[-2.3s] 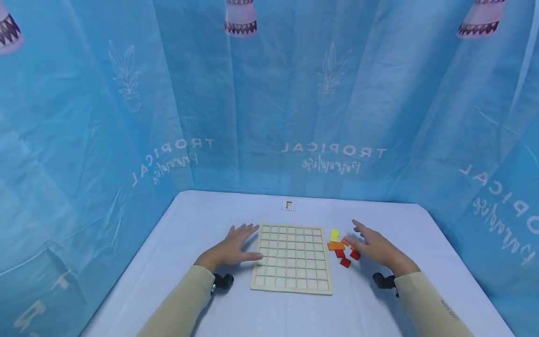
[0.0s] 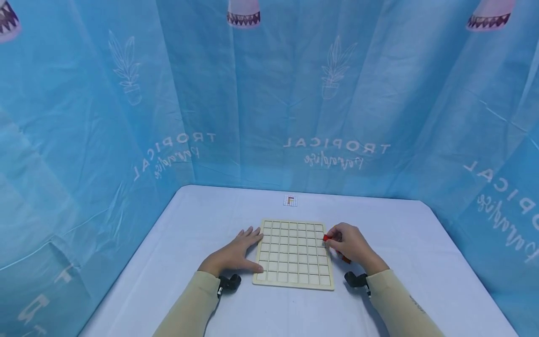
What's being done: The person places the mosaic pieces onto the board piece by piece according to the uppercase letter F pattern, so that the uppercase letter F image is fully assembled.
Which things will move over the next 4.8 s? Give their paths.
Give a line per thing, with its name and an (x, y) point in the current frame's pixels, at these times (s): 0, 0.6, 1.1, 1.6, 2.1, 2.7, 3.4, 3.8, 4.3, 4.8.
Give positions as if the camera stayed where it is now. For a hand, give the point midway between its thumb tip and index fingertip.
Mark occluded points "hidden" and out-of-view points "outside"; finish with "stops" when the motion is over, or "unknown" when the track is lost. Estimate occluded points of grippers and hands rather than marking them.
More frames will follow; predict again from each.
red square mosaic tile: (327, 238) (289, 230) (283, 232) stops
red square mosaic tile: (347, 260) (347, 260) (347, 260) (347, 260) (347, 260) (347, 260) (347, 256) (347, 255) (334, 244) (315, 235)
right hand: (321, 239) (284, 232) (278, 232) (278, 233) (292, 230) (334, 238) (339, 258) (338, 256) (325, 245) (306, 236)

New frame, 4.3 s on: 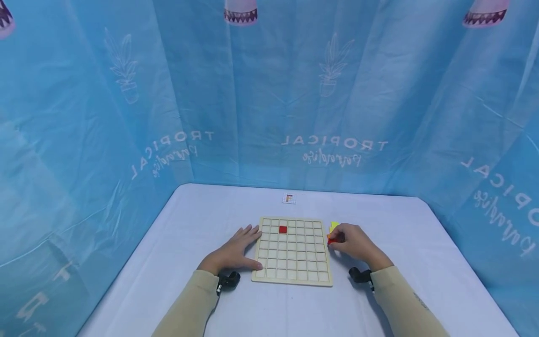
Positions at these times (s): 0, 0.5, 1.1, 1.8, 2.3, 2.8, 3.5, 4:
red square mosaic tile: (332, 241) (313, 232) (293, 227) stops
right hand: (324, 242) (305, 233) (285, 229) (284, 230) (286, 228) (311, 218) (333, 240) (331, 243)

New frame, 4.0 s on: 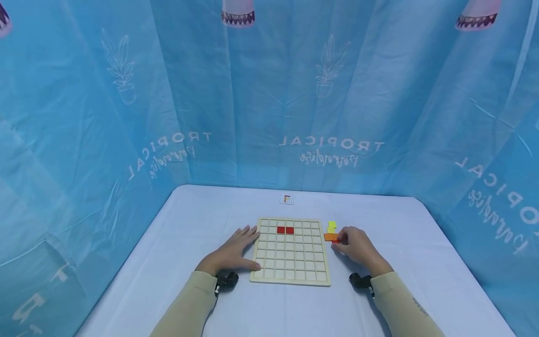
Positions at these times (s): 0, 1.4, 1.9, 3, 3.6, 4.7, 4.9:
red square mosaic tile: (336, 242) (323, 232) (312, 228) (298, 230) stops
right hand: (328, 243) (315, 232) (304, 229) (291, 231) (291, 231) (324, 226) (331, 226)

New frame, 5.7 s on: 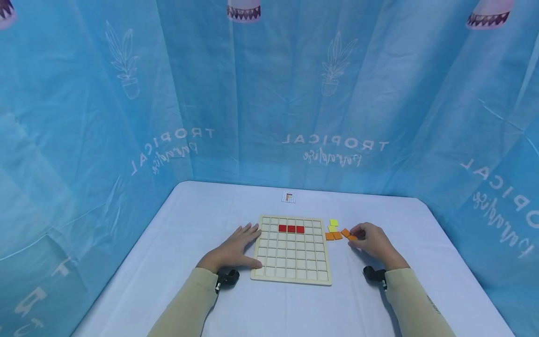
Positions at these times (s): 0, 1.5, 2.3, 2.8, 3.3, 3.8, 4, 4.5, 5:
orange square mosaic tile: (352, 238) (305, 232) (283, 237) stops
right hand: (343, 238) (296, 232) (275, 236) (273, 234) (276, 235) (302, 232) (320, 229) (342, 233) (340, 234)

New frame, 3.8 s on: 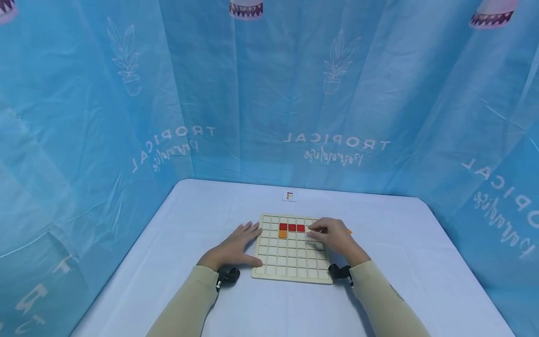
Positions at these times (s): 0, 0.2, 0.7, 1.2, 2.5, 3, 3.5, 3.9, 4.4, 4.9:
orange square mosaic tile: (350, 232) (349, 232) (346, 231) (346, 231) (346, 230) (336, 228) (309, 227) (295, 232) (285, 239) (283, 242)
right hand: (302, 231) (320, 228) (342, 232) (340, 233) (339, 232) (330, 229) (303, 229) (288, 233) (279, 240) (276, 243)

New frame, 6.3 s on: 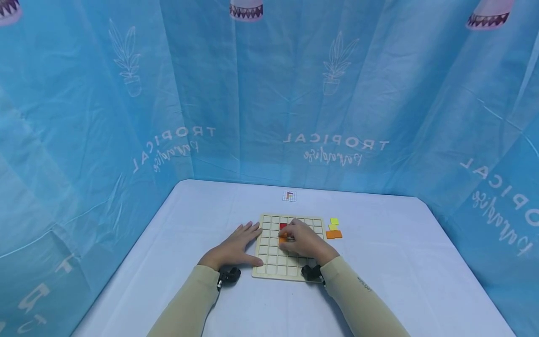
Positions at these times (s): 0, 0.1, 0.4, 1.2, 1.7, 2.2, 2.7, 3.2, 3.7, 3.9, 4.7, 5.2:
orange square mosaic tile: (338, 234) (338, 234) (338, 234) (337, 234) (338, 234) (337, 234) (338, 234) (334, 233) (319, 230) (314, 231) (288, 245) (282, 250)
right hand: (273, 241) (274, 240) (295, 229) (333, 232) (332, 233) (332, 234) (333, 234) (328, 232) (314, 231) (308, 232) (284, 246) (276, 250)

